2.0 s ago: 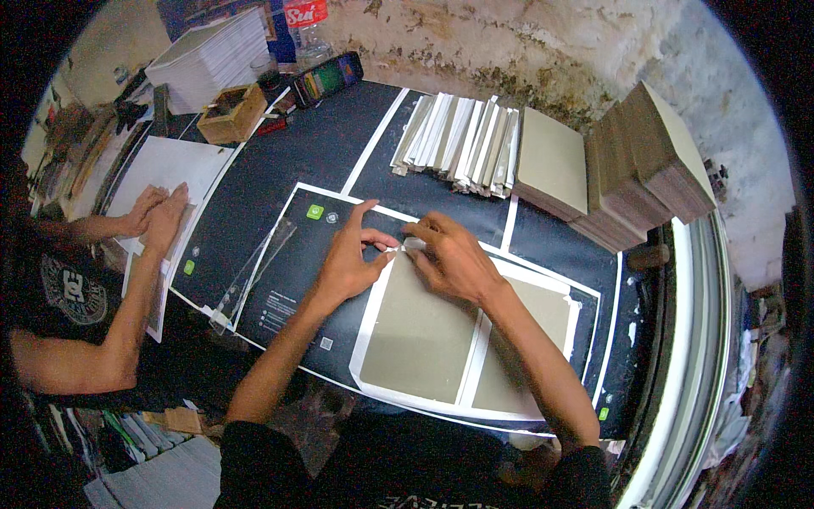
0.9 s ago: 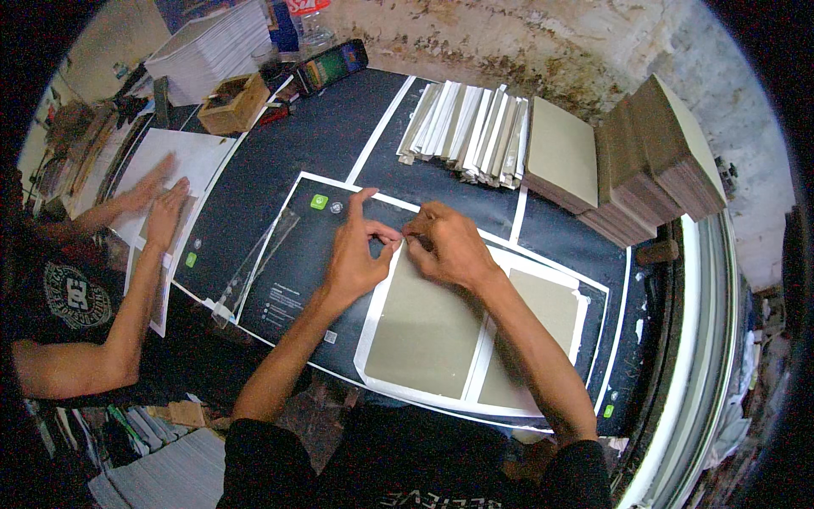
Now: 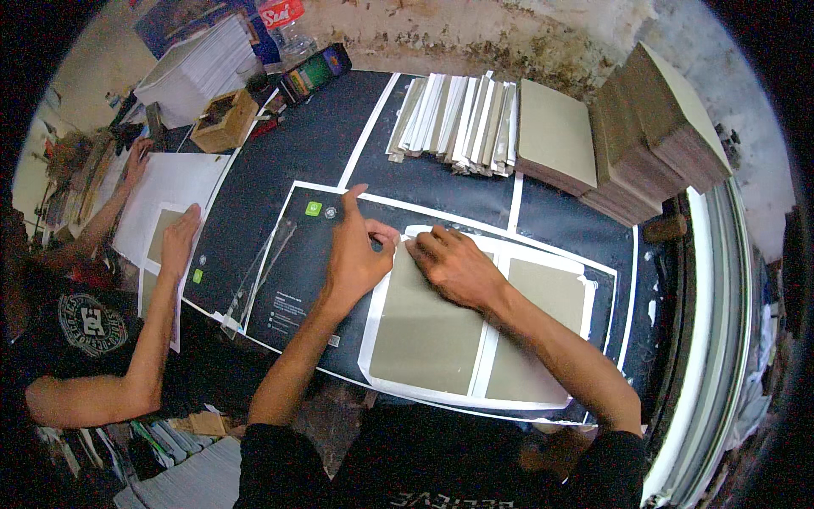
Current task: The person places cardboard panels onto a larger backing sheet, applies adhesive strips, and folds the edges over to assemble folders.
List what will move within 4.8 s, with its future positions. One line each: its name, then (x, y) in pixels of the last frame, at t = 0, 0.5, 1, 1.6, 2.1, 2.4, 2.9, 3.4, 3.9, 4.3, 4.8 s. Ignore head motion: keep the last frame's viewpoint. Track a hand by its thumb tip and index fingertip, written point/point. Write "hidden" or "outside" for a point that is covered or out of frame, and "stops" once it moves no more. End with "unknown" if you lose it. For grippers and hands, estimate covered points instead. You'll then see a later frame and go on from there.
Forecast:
left hand: (391, 238)/(363, 186) (410, 264)/(394, 199) (403, 291)/(368, 232) (362, 144)/(355, 115) (375, 93)/(367, 72) stops
right hand: (430, 267)/(415, 241) (434, 267)/(423, 219) (422, 260)/(398, 206) (469, 276)/(468, 221) (603, 285)/(620, 260) (603, 287)/(623, 258) (600, 289)/(623, 260) stops

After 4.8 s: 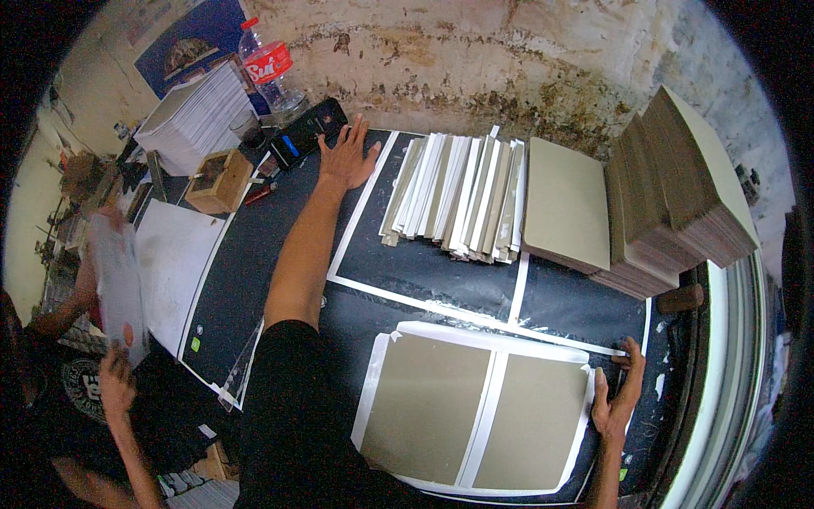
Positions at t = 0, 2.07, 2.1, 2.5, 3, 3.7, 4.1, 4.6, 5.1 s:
white cover sheet with two grey cardboard panels: (485, 417) (483, 423) (480, 423) (463, 429) (363, 399) (428, 408) stops
right hand: (601, 373)/(630, 339) (564, 388)/(580, 350) (544, 396)/(556, 356) (423, 451)/(410, 393) (467, 433)/(603, 312) (559, 390)/(564, 361) (548, 364)/(547, 354) (555, 360)/(552, 361) (554, 365)/(551, 353)

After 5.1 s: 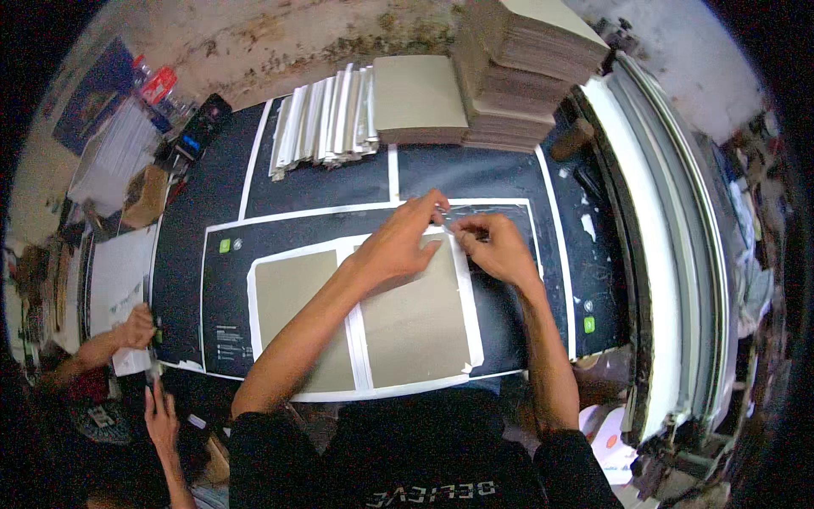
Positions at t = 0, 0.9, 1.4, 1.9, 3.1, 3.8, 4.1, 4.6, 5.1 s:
left hand: (436, 242)/(448, 206) (433, 241)/(438, 204) (455, 297)/(446, 227) (442, 247)/(454, 199) (435, 284)/(443, 233) (431, 310)/(430, 245) (427, 305)/(402, 224) (432, 306)/(441, 224) (430, 301)/(436, 241)
right hand: (461, 233)/(458, 225) (456, 240)/(454, 234) (467, 233)/(464, 224) (460, 245)/(461, 236) (465, 246)/(463, 229) (456, 258)/(457, 200) (435, 273)/(429, 218) (490, 248)/(496, 221) (513, 226)/(515, 239)

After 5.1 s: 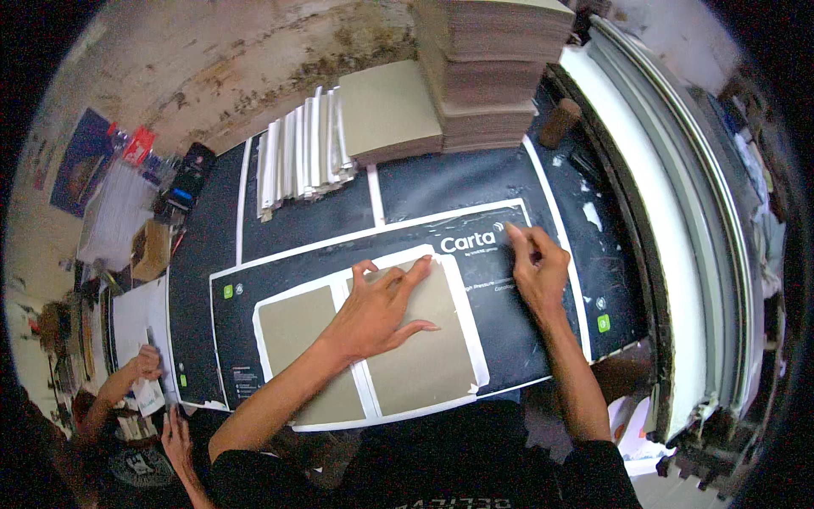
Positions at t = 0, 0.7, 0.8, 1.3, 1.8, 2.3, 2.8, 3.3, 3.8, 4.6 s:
white cover sheet with two grey cardboard panels: (357, 346) (377, 343) (377, 343) (377, 343) (377, 343) (377, 343) (377, 343) (377, 343) (377, 343) (370, 339)
left hand: (432, 321)/(429, 260) (243, 172)/(221, 161) (245, 161)/(222, 150) (242, 141)/(222, 127) stops
right hand: (511, 230)/(516, 242) (514, 242)/(526, 205) (515, 240)/(529, 203) (521, 246)/(528, 210) (522, 246)/(531, 210) (522, 246)/(531, 210) (521, 245)/(531, 211) (519, 244)/(530, 208) (514, 237)/(531, 200) (507, 262)/(512, 258)

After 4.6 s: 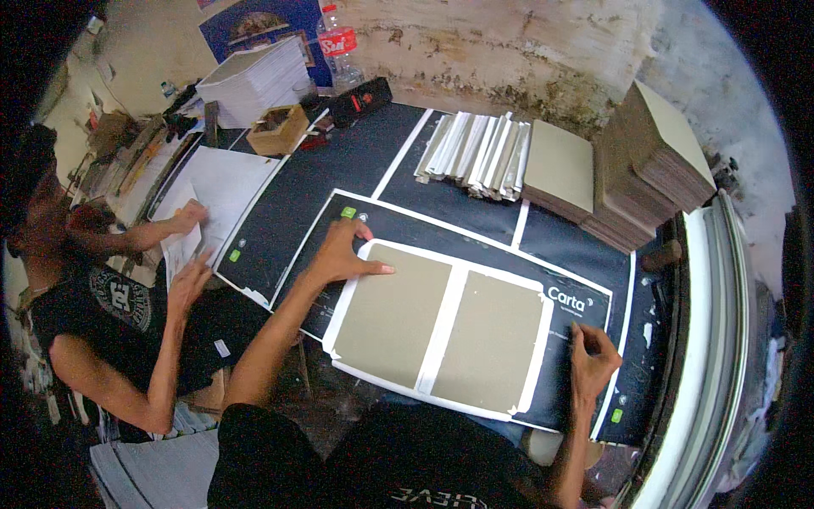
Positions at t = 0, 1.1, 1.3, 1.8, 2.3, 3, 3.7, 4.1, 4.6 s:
white cover sheet with two grey cardboard panels: (443, 328) (469, 332) (468, 331) (466, 335) stops
left hand: (387, 273)/(366, 240) (404, 266)/(389, 227) (399, 267)/(385, 221) (387, 258)/(371, 218) (386, 254)/(372, 219) (400, 282)/(375, 249) (401, 281)/(379, 241) (398, 280)/(371, 233) (387, 267)/(365, 230)
right hand: (579, 328)/(582, 328) (467, 289)/(465, 243) (424, 260)/(412, 224) (405, 253)/(392, 242) (404, 257)/(395, 249) (420, 263)/(405, 250) (405, 256)/(395, 250) (410, 271)/(404, 260) (406, 257)/(391, 249)

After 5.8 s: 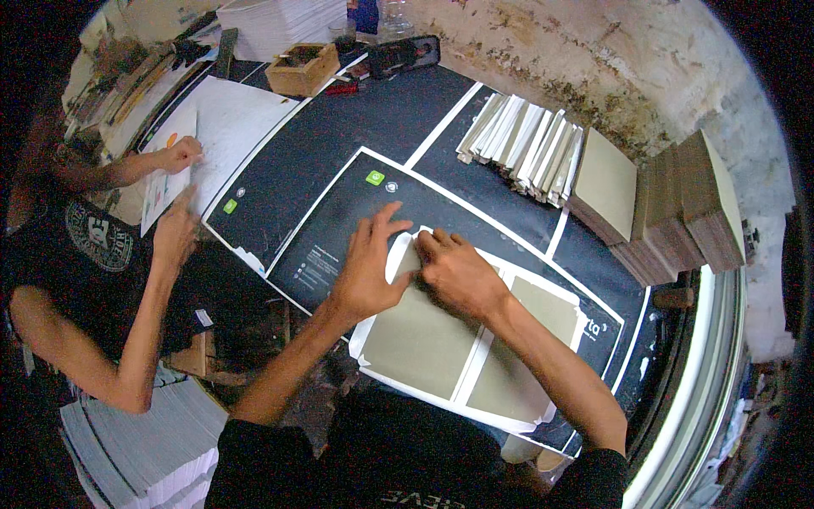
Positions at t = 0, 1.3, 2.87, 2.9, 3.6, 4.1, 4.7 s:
white cover sheet with two grey cardboard panels: (482, 340) (485, 340) (484, 343) (484, 341) (482, 334) (343, 219) (310, 213)
left hand: (409, 269)/(400, 210) (411, 279)/(408, 231) (409, 287)/(409, 248) (409, 287)/(406, 250) (488, 331)/(493, 279) (317, 224)/(323, 188) (411, 145)/(391, 144)
right hand: (430, 275)/(428, 263) (429, 237)/(423, 228) (431, 265)/(414, 204) (428, 267)/(407, 209) (556, 271)/(565, 241) (596, 273)/(586, 295) (597, 297)/(601, 288)

